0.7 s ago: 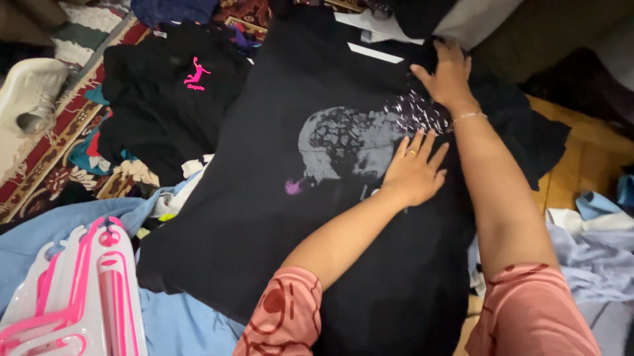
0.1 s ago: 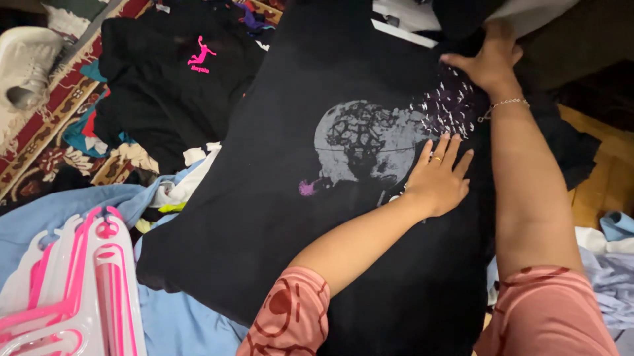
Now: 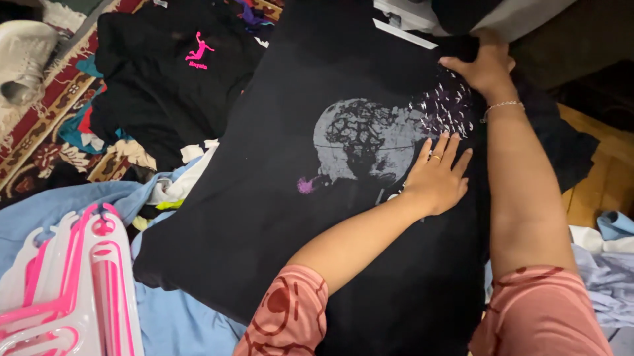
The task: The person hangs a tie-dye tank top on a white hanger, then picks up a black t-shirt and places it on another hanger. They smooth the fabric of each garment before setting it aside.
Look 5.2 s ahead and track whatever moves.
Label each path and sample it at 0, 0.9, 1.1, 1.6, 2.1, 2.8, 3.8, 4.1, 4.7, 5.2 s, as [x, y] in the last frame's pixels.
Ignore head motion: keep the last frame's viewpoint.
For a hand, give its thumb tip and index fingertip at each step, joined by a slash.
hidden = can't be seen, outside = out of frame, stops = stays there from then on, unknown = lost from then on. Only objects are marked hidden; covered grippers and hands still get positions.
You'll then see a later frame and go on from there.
black t-shirt with globe print: [350, 178] [356, 199] stops
left hand: [468, 179]/[470, 149] [363, 136]/[359, 110] [307, 135]/[290, 109] [360, 202]/[361, 163] [508, 255]/[540, 230] outside [454, 206]/[488, 186] [475, 216]/[497, 197] [481, 221]/[496, 218] [523, 223]/[537, 211]
right hand: [442, 59]/[473, 32] [417, 188]/[441, 152] [414, 219]/[437, 178] [427, 287]/[451, 227] [520, 310]/[552, 266] outside [489, 241]/[491, 225] [485, 244]/[490, 244] [586, 240]/[601, 233] outside

